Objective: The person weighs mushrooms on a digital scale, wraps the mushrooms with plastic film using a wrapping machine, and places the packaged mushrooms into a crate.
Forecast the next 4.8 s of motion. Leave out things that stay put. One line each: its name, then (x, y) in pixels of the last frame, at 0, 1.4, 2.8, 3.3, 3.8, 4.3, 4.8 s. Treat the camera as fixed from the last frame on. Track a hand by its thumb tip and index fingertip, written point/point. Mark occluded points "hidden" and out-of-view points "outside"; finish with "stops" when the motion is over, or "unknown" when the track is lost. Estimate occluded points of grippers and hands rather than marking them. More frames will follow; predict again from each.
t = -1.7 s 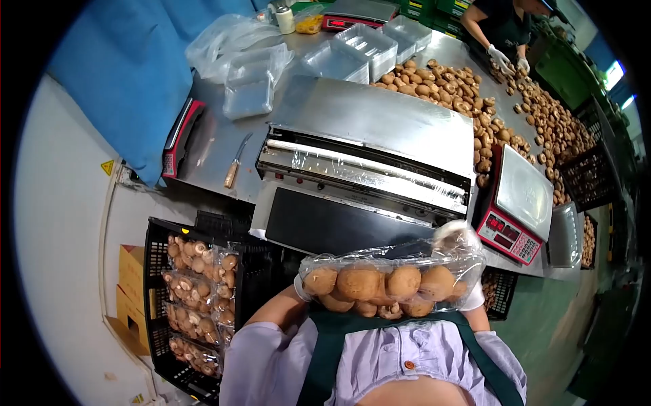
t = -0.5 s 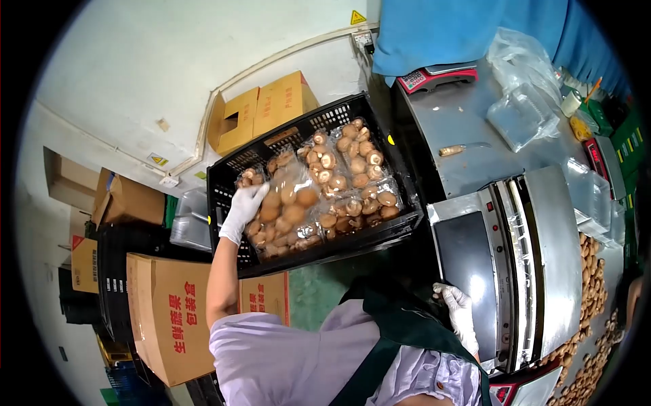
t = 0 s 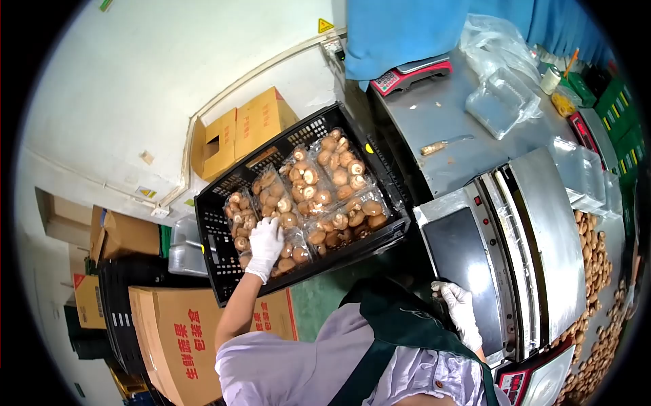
clear plastic tray: hidden outside (540, 386) stops
handful of brown mushrooms: hidden hidden (570, 325) (574, 320) (582, 317) (584, 367) (550, 392)
left hand: (283, 229)/(279, 222) (521, 368)/(523, 365) (574, 308)/(569, 314) (580, 320)/(579, 306) (585, 322)/(583, 315) (584, 376)/(586, 364) (544, 398)/(565, 385)
right hand: (443, 286)/(434, 286) outside (574, 340)/(588, 322) (571, 337)/(587, 312) (576, 332)/(594, 309) (573, 380)/(595, 365) outside/(554, 401)

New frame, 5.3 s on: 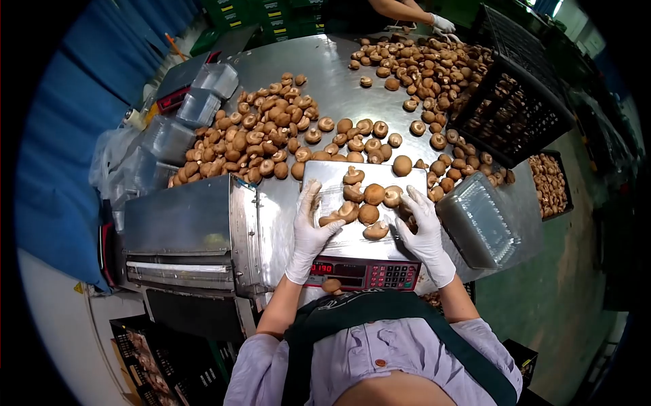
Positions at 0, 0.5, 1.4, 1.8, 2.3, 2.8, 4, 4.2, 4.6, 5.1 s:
handful of brown mushrooms: (366, 206) (368, 210) (368, 210) (374, 212) (383, 211) (374, 210) (362, 210) stops
brown mushroom: (332, 286) (324, 287) (326, 235) (327, 209) hidden hidden hidden hidden hidden hidden
brown mushroom: hidden hidden hidden hidden hidden hidden (297, 170) (297, 170) (291, 157) (342, 221)
left hand: (340, 220)/(313, 184) (325, 293)/(314, 285) (344, 216)/(334, 192) (310, 201)/(301, 184) (369, 227)/(375, 201) (359, 231)/(363, 197) (275, 169)/(276, 162) (295, 170)/(295, 161) (297, 163)/(294, 151) (336, 236)/(343, 208)
right hand: (398, 221)/(403, 195) (420, 184)/(423, 164) (393, 205)/(395, 192) (436, 203)/(435, 193) (413, 237)/(422, 210) (408, 219)/(407, 202) (460, 302)/(457, 274) (450, 288)/(452, 264) (428, 247)/(428, 229) (415, 232)/(415, 216)

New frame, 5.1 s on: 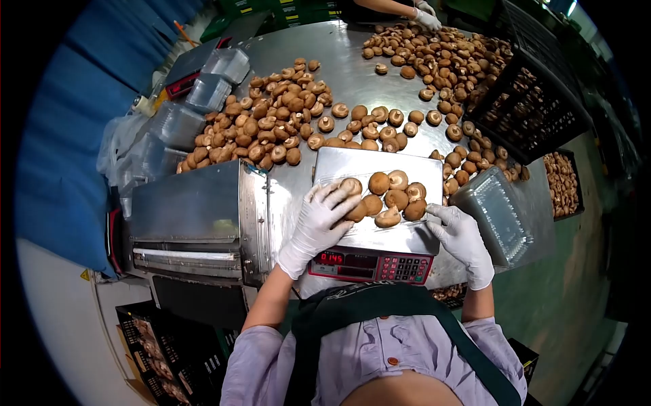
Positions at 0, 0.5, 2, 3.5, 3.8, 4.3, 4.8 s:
clear plastic tray: (371, 202) (371, 202) (371, 202) (300, 207) (211, 211) (168, 219) (159, 222)
handful of brown mushrooms: (379, 200) (379, 200) (379, 200) (295, 211) (201, 215) (162, 221) (155, 222)
brown mushroom: (355, 210) (354, 209) (354, 209) (274, 216) (190, 221) (155, 227) (149, 227)
small brown mushroom: (293, 156) (293, 156) (315, 147) hidden hidden hidden hidden
left hand: (349, 226)/(357, 197) (278, 187)/(275, 177) (316, 154)/(316, 137) (244, 207)/(245, 194) (179, 211)/(181, 202) (145, 206)/(147, 199) (154, 202)/(157, 192)
right hand: (430, 225)/(431, 209) (450, 204)/(451, 191) (440, 188)/(441, 182) (362, 203)/(368, 208) (249, 199)/(260, 205) (199, 206)/(210, 200) (191, 212)/(199, 203)

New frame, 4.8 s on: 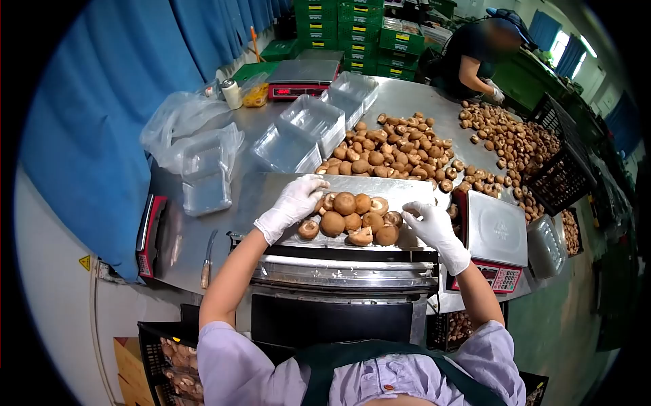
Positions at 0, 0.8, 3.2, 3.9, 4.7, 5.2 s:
clear plastic tray: (349, 220) (353, 223) hidden (392, 360) (301, 367) (174, 379)
handful of brown mushrooms: (351, 218) (354, 222) hidden (394, 361) (301, 368) (174, 379)
clear plastic wrapping film: (344, 274) (347, 296) hidden (370, 346) (311, 346) (179, 369)
left hand: (319, 196)/(325, 186) (247, 301)/(245, 301) unknown
right hand: (404, 216)/(405, 210) (459, 311)/(460, 315) unknown

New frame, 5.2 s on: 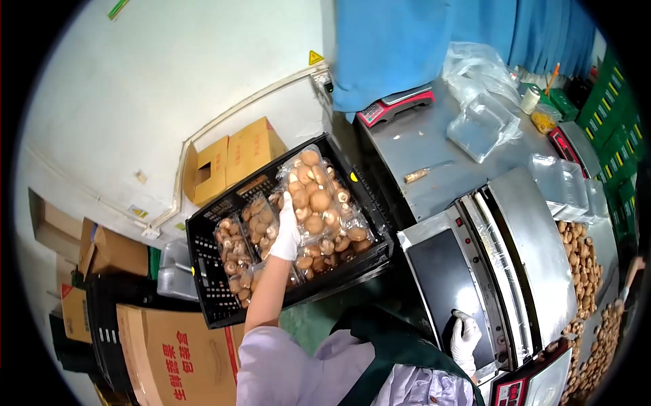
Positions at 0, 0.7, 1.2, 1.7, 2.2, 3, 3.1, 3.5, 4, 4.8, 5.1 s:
clear plastic tray: (311, 193) (346, 221) hidden hidden hidden hidden hidden hidden hidden hidden hidden
handful of brown mushrooms: (311, 193) (346, 221) hidden hidden hidden hidden hidden hidden hidden hidden hidden
clear plastic wrapping film: (311, 193) (346, 221) hidden hidden hidden hidden hidden hidden hidden hidden hidden
brown mushroom: hidden hidden hidden hidden hidden (582, 385) (581, 381) (580, 366) hidden hidden hidden
brown mushroom: hidden hidden (561, 345) (561, 345) (561, 345) (561, 345) (561, 345) (546, 350) (527, 355) (530, 341) (538, 338)
left hand: (287, 190)/(302, 192) (351, 178)/(343, 165) (518, 310)/(525, 303) (605, 243)/(604, 232) (561, 354)/(560, 352) (548, 380)/(559, 366) (551, 380)/(562, 365) (549, 358)/(556, 343) (523, 359)/(530, 350) (530, 344)/(534, 336) (543, 334)/(545, 323)
right hand: (459, 320)/(458, 315) (461, 322)/(463, 315) outside outside outside (568, 390)/(570, 385) (574, 378)/(580, 368) (574, 369)/(580, 360) (566, 403)/(575, 394) outside unknown

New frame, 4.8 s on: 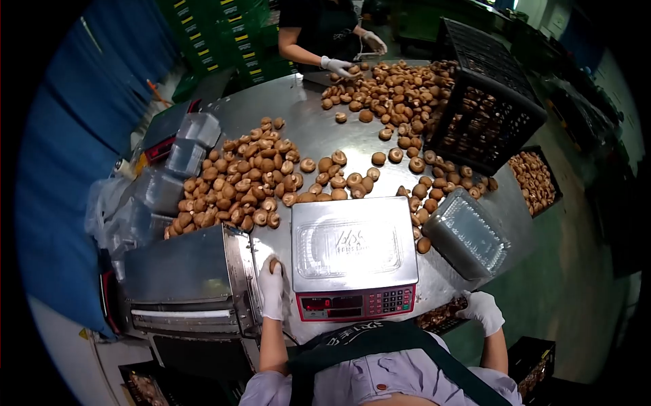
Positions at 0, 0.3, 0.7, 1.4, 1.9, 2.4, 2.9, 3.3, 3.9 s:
brown mushroom: (274, 265) (279, 249) (282, 213) hidden hidden hidden hidden hidden hidden
handful of brown mushrooms: (336, 185) (336, 185) (336, 185) (311, 184) (311, 169) (351, 245) (356, 250) (356, 248) (349, 247)
left hand: (277, 264)/(273, 256) (273, 244)/(267, 235) (262, 204)/(276, 203) (308, 179)/(298, 165) (314, 165)/(305, 145) (353, 259)/(356, 231) (355, 272)/(362, 256) (339, 259)/(340, 237) (284, 236)/(284, 227)
right hand: (456, 312)/(460, 298) (436, 255)/(434, 234) (366, 200)/(365, 167) (317, 188)/(310, 163) (315, 179)/(310, 145) (371, 260)/(356, 237) (370, 275)/(366, 238) (370, 177)/(370, 162) (330, 200)/(332, 187)

